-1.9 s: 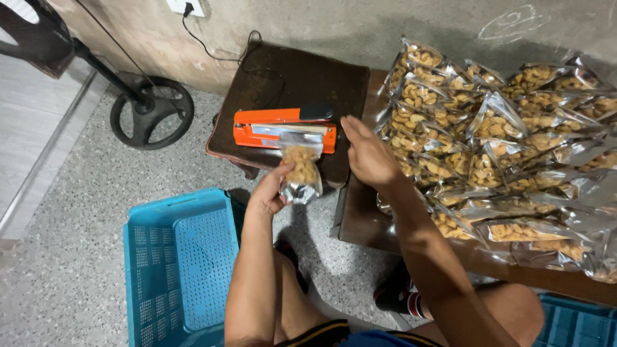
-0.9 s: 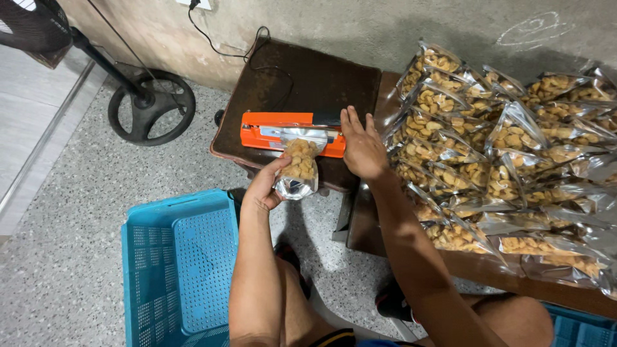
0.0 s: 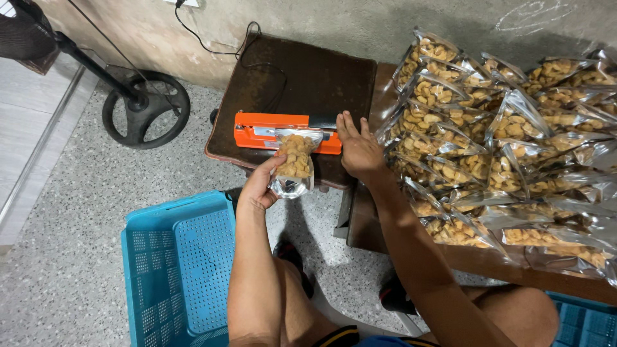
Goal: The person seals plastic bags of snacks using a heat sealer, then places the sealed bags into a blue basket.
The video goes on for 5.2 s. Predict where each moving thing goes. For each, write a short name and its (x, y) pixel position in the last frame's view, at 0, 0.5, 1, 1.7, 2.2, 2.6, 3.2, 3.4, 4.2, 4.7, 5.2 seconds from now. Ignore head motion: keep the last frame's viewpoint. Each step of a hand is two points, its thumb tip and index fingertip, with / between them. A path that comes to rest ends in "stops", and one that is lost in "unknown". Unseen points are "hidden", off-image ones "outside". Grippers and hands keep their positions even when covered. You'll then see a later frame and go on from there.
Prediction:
clear bag of snacks: (294, 161) (294, 160) (292, 160) (294, 163) (292, 165) (293, 162) (295, 163) (295, 163) (296, 162) (327, 201) (325, 282)
left hand: (283, 156)/(293, 153) (281, 155)/(293, 154) (281, 155)/(291, 153) (281, 158)/(292, 158) (281, 161)/(290, 152) (281, 159)/(292, 153) (282, 159)/(294, 153) (282, 159)/(293, 157) (283, 158)/(293, 154) (307, 215)/(316, 205) (298, 304)/(321, 277)
right hand: (351, 146)/(341, 115) (352, 145)/(342, 117) (352, 140)/(339, 117) (354, 150)/(339, 118) (358, 142)/(340, 106) (355, 149)/(342, 113) (356, 151)/(342, 120) (355, 151)/(342, 120) (353, 149)/(343, 120) (359, 156)/(367, 125) (384, 228)/(364, 194)

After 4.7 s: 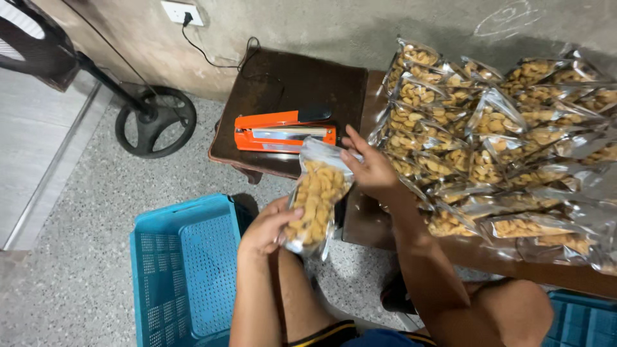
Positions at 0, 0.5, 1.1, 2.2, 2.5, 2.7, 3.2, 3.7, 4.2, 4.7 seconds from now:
clear bag of snacks: (316, 199) (313, 268) (283, 282) (208, 259) (213, 232) (221, 220) hidden hidden hidden hidden
clear bag of snacks: hidden hidden hidden hidden hidden hidden hidden hidden (383, 206) (316, 180)
left hand: (298, 212)/(307, 205) (288, 288)/(310, 265) (260, 308)/(279, 280) (202, 261)/(200, 264) (227, 229)/(219, 224) (231, 223)/(224, 223) (223, 233)/(220, 233) (329, 210)/(321, 205) (384, 221)/(377, 181) (308, 173)/(320, 169)
right hand: (343, 156)/(350, 128) (363, 215)/(345, 186) (311, 214)/(295, 207) (207, 250)/(197, 249) (217, 232)/(210, 226) (212, 232)/(210, 227) (212, 244)/(206, 239) (360, 201)/(370, 188) (396, 187)/(390, 176) (341, 135)/(328, 103)

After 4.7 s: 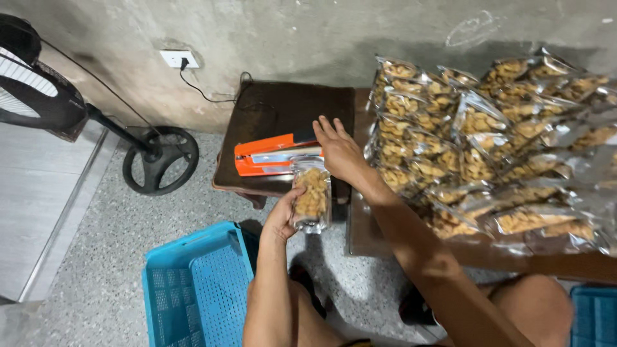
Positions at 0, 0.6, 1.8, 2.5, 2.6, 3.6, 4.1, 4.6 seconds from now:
clear bag of snacks: (311, 195) (290, 183) (289, 186) (289, 187) (289, 187) (313, 209) (297, 190) (290, 182)
left hand: (303, 189)/(315, 184) (278, 179)/(291, 175) (279, 182)/(290, 179) (279, 183)/(289, 179) (279, 184)/(289, 179) (300, 221)/(309, 188) (287, 185)/(295, 178) (280, 179)/(289, 173)
right hand: (331, 151)/(316, 122) (333, 159)/(316, 131) (338, 165)/(320, 139) (337, 165)/(320, 141) (338, 166)/(319, 140) (324, 163)/(317, 159) (336, 144)/(325, 121) (341, 160)/(326, 130)

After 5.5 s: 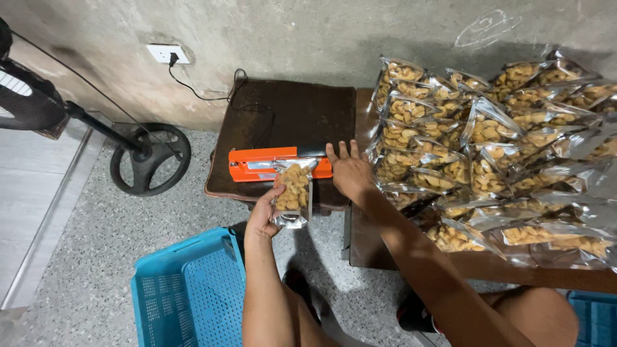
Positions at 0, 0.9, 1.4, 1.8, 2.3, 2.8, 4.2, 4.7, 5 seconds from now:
clear bag of snacks: (293, 192) (210, 288) (215, 268) (217, 261) hidden hidden hidden hidden hidden
clear bag of snacks: hidden hidden hidden hidden hidden (398, 198) (295, 186) stops
left hand: (282, 188)/(289, 178) (216, 294)/(181, 258) (219, 286)/(199, 283) (237, 263)/(229, 269) (231, 261)/(230, 259) (304, 218)/(300, 216) (280, 181)/(289, 170) (278, 181)/(290, 179) (277, 180)/(289, 177)
right hand: (342, 168)/(331, 144) (222, 250)/(211, 249) (207, 286)/(195, 282) (219, 283)/(215, 275) (232, 268)/(217, 258) (413, 187)/(410, 170) (339, 163)/(318, 133) (341, 166)/(321, 138) (341, 165)/(321, 137)

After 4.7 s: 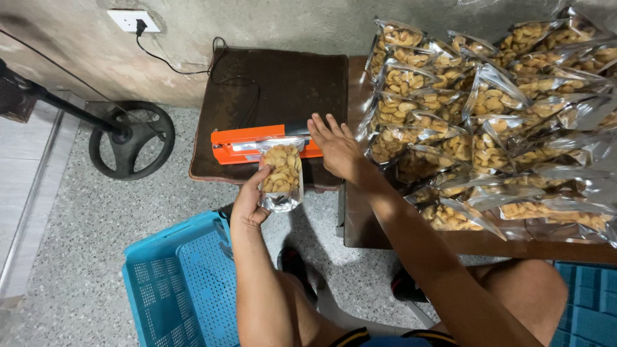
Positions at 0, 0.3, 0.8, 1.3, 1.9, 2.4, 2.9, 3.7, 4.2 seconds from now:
clear bag of snacks: (281, 173) (281, 173) (281, 172) (282, 175) (285, 203) (188, 278) hidden hidden hidden
left hand: (267, 168)/(280, 165) (267, 167)/(279, 163) (265, 166)/(273, 154) (269, 170)/(276, 158) (272, 212)/(281, 191) (189, 284)/(149, 254) (214, 282)/(182, 291) (229, 261)/(226, 258) (299, 208)/(298, 206)
right hand: (333, 150)/(311, 120) (333, 148)/(311, 120) (332, 150)/(312, 120) (334, 147)/(307, 116) (312, 155)/(311, 129) (195, 261)/(179, 264) (207, 287)/(206, 284) (216, 281)/(218, 275) (360, 210)/(347, 198)

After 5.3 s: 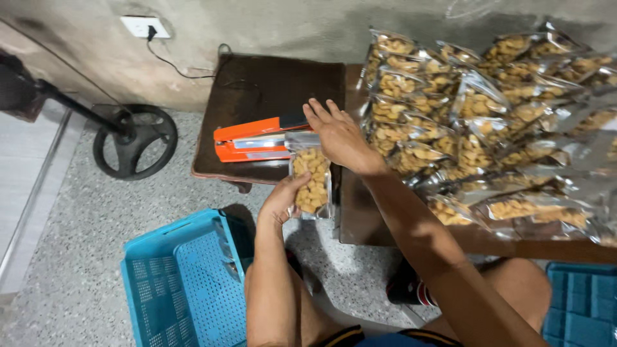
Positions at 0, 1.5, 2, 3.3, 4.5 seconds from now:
orange heat sealer: (267, 140) (260, 143) (262, 144) (235, 156) (235, 156)
clear bag of snacks: (310, 177) (276, 172) (278, 171) (184, 290) hidden
left hand: (308, 175)/(316, 177) (266, 164)/(277, 159) (268, 165)/(276, 157) (187, 292)/(155, 275) (213, 278)/(209, 275)
right hand: (327, 138)/(308, 105) (321, 143)/(301, 120) (326, 149)/(303, 120) (188, 277)/(185, 280) (222, 296)/(209, 291)

